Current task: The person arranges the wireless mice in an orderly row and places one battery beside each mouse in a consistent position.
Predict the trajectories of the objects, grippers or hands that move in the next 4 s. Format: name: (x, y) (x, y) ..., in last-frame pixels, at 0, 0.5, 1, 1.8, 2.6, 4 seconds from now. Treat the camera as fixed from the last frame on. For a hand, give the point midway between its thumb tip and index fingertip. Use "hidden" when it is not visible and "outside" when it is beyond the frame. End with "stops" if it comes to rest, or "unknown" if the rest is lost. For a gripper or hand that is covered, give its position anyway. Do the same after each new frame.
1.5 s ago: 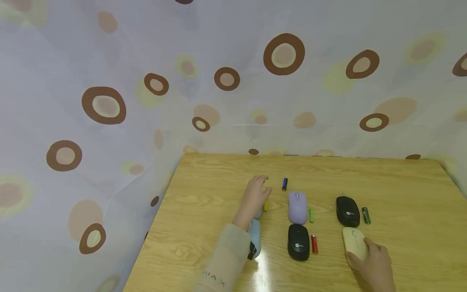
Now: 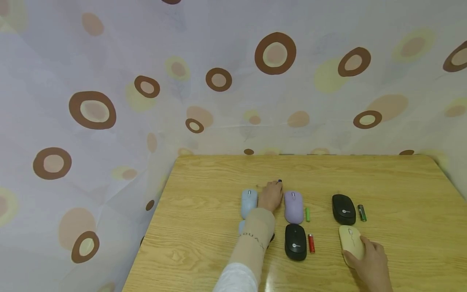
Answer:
blue battery: (280, 182) (281, 187) (279, 194) (273, 209) hidden hidden
left hand: (285, 185) (283, 186) (284, 186) (278, 205) (271, 228) (271, 231)

